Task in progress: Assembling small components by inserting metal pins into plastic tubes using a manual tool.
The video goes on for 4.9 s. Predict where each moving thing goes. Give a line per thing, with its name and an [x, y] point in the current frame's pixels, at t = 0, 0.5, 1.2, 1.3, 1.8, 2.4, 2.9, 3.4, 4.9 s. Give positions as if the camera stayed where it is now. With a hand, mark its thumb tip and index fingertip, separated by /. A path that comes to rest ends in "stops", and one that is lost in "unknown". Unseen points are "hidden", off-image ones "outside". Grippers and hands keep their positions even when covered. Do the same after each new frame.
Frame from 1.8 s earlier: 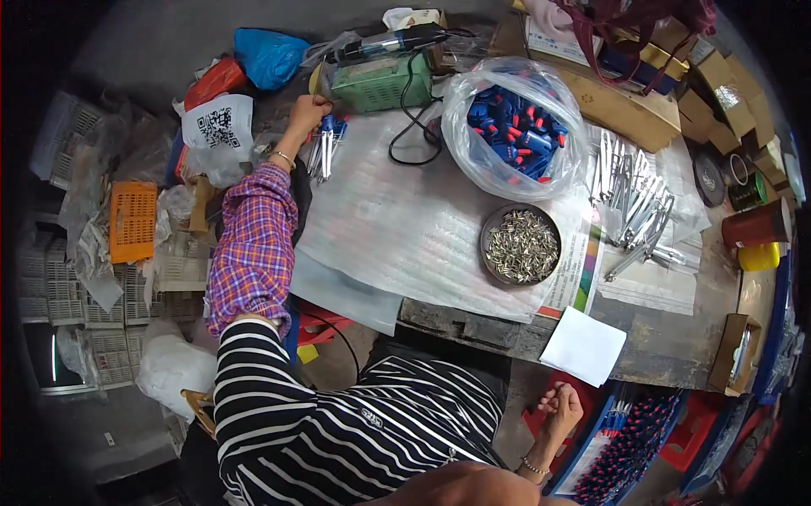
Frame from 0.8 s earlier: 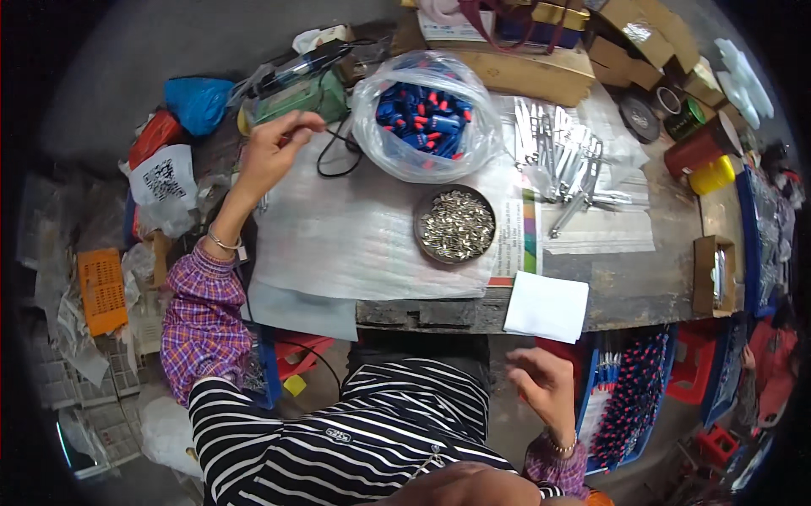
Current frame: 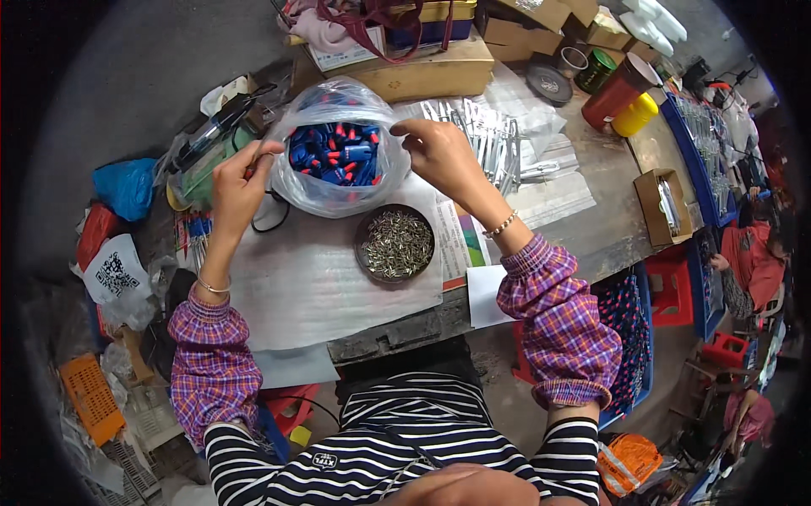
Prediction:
red-handled screwdriver: [257, 156] [291, 116] [303, 195] [294, 203] [305, 218] [315, 238] [355, 268] [371, 277] [411, 236]
metal compass body: [539, 170] [539, 170] [539, 170] [539, 170] [539, 170] [539, 170] [539, 170] [535, 183] [523, 282]
left hand: [269, 156]/[276, 148] [297, 132]/[296, 104] [285, 198]/[299, 179] [285, 208]/[295, 193] [285, 223]/[294, 208] [288, 237]/[308, 225] [329, 259]/[356, 250] [343, 271]/[367, 263] [421, 269]/[429, 263]
right hand: [414, 143]/[397, 129] [394, 128]/[383, 108] [408, 192]/[379, 180] [410, 200]/[381, 187] [420, 155]/[405, 137] [418, 168]/[405, 153] [560, 158]/[559, 152] [549, 175]/[548, 180] [558, 277]/[553, 277]

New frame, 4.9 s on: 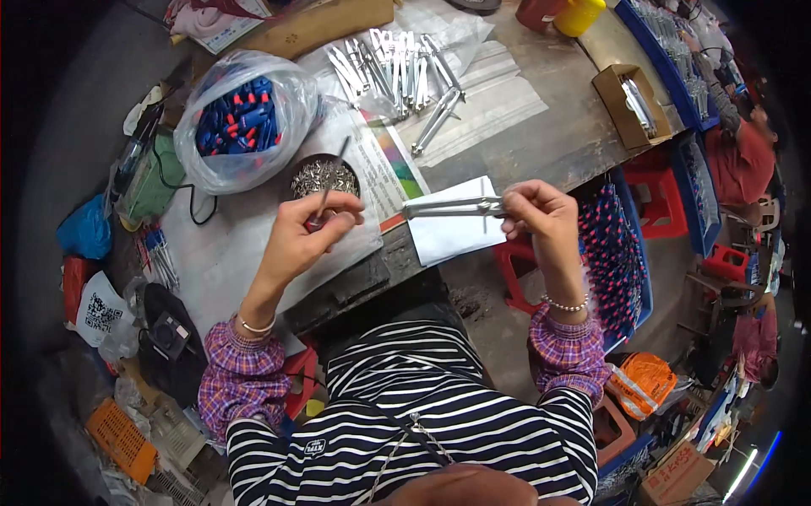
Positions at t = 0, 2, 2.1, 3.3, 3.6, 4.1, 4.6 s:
red-handled screwdriver: [329, 185] [427, 194] [413, 202] [250, 195] [218, 196] [235, 178] [208, 153]
metal compass body: [456, 207] [461, 260] [460, 260] [450, 271] [369, 235] [319, 133] [308, 136]
left hand: [348, 217]/[357, 208] [417, 215]/[427, 202] [417, 214]/[427, 203] [255, 173]/[261, 157] [226, 194]/[229, 175] [236, 203]/[241, 185] [218, 163]/[222, 147]
right hand: [510, 196]/[504, 197] [463, 271]/[464, 269] [462, 272]/[463, 268] [462, 280]/[464, 284] [404, 240]/[400, 227] [344, 129]/[347, 130] [336, 139]/[333, 131]

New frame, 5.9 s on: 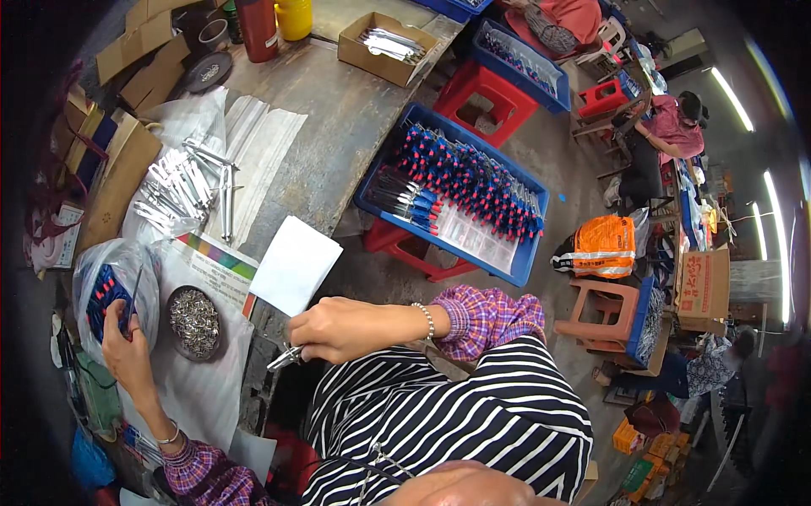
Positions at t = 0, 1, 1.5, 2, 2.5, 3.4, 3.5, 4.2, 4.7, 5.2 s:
red-handled screwdriver: [132, 306] [170, 352] [238, 364] [208, 319] [207, 328] [232, 326] [237, 330] [267, 354] [274, 361] [277, 366]
metal compass body: [285, 358] [258, 381] [272, 341] [293, 331] [290, 340] [298, 345] [297, 346] [298, 357] [299, 360] [301, 365]
blue plastic cap with red tip: hidden [223, 353] [260, 356] [243, 335] [252, 334] [270, 342] [270, 344] [275, 360] [279, 363] [282, 367]
left hand: [127, 316]/[117, 301] [207, 350]/[202, 334] [255, 361]/[249, 330] [241, 345]/[232, 319] [233, 335]/[236, 327] [258, 353]/[254, 332] [263, 361]/[258, 336] [275, 374]/[266, 349] [281, 377]/[273, 354] [282, 381]/[275, 358]
right hand: [310, 358]/[311, 347] [279, 386]/[279, 381] [288, 351]/[281, 357] [304, 338]/[307, 347] [302, 345]/[305, 352] [303, 348]/[304, 357] [303, 349]/[305, 359] [303, 357]/[307, 366] [303, 361]/[307, 372] [305, 366]/[310, 376]

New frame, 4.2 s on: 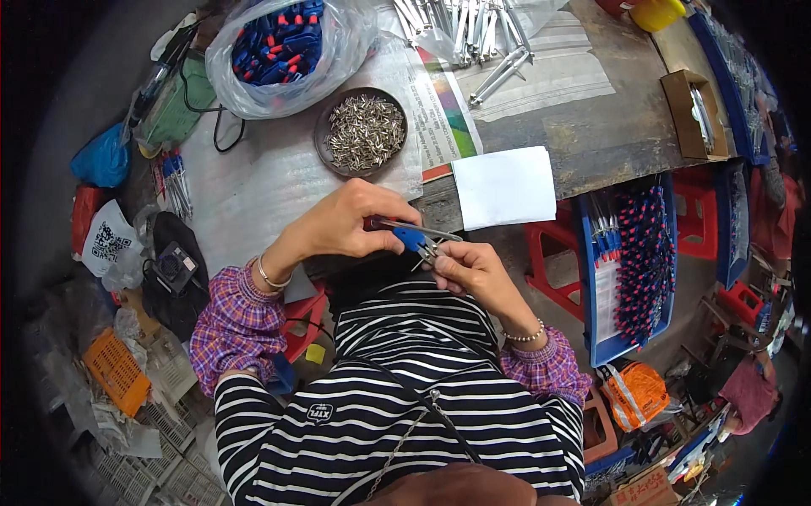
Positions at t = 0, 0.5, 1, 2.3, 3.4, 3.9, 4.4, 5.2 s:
red-handled screwdriver: [412, 229] [408, 239] [404, 244] [395, 235] [396, 238] [395, 235] [391, 237] [390, 240]
right hand: [435, 259]/[426, 268] [430, 262]/[420, 272] [426, 267]/[418, 278] stops

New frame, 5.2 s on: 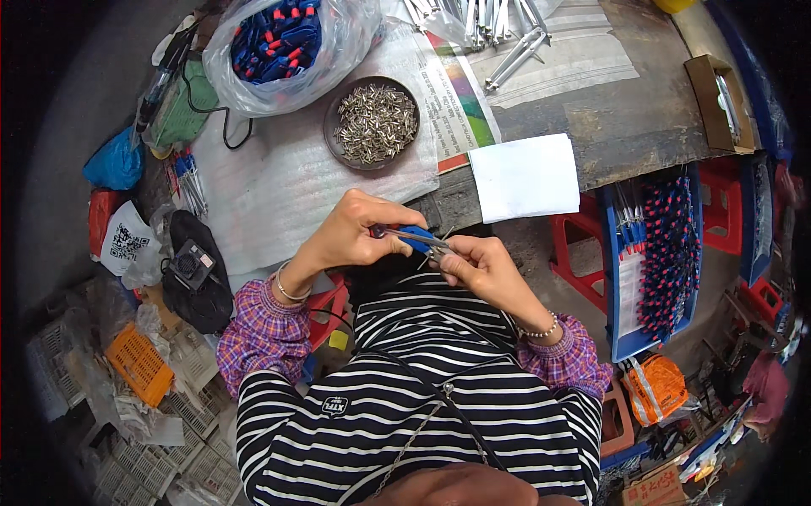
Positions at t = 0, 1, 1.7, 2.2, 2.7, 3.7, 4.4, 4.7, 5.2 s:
red-handled screwdriver: [405, 234] [402, 231] [402, 231] [394, 221] [411, 222] [373, 135] [348, 108] [341, 136] [345, 138]
metal compass body: [437, 253] [435, 251] [435, 251] [436, 249] [438, 250] [450, 238] stops
blue plastic cap with red tip: [418, 238] [415, 237] [414, 237] [416, 234] [418, 235] [433, 215] stops
left hand: [407, 251]/[420, 227] [402, 250]/[416, 228] [402, 250]/[415, 227] [406, 246]/[421, 217] [409, 249]/[420, 218] [375, 164]/[381, 131] [360, 132]/[361, 120] [359, 140]/[359, 117] [360, 134]/[358, 125]
right hand: [441, 260]/[436, 266] [440, 260]/[434, 266] [438, 259]/[432, 266] [438, 260]/[431, 266] [441, 259]/[435, 266] [452, 246]/[441, 252] stops

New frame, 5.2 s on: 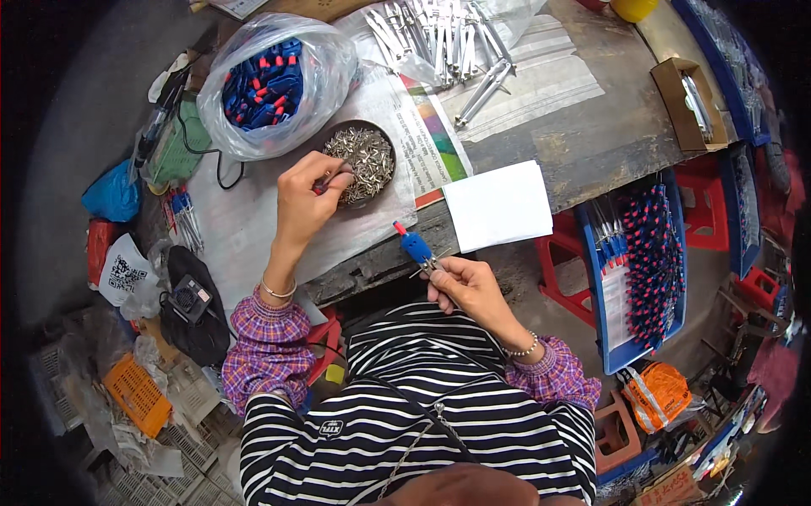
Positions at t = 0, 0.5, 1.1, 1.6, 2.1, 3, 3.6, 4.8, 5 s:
red-handled screwdriver: [329, 180] [316, 156] [367, 203] [399, 222] [387, 231] [347, 206] [328, 163] [361, 212] [401, 208]
left hand: [343, 175]/[341, 166] [345, 187]/[343, 183] [391, 232]/[396, 225] [406, 246]/[408, 234] [403, 248]/[404, 227] [376, 225]/[379, 198] [340, 181]/[340, 171] [387, 229]/[390, 221] [410, 247]/[403, 236]

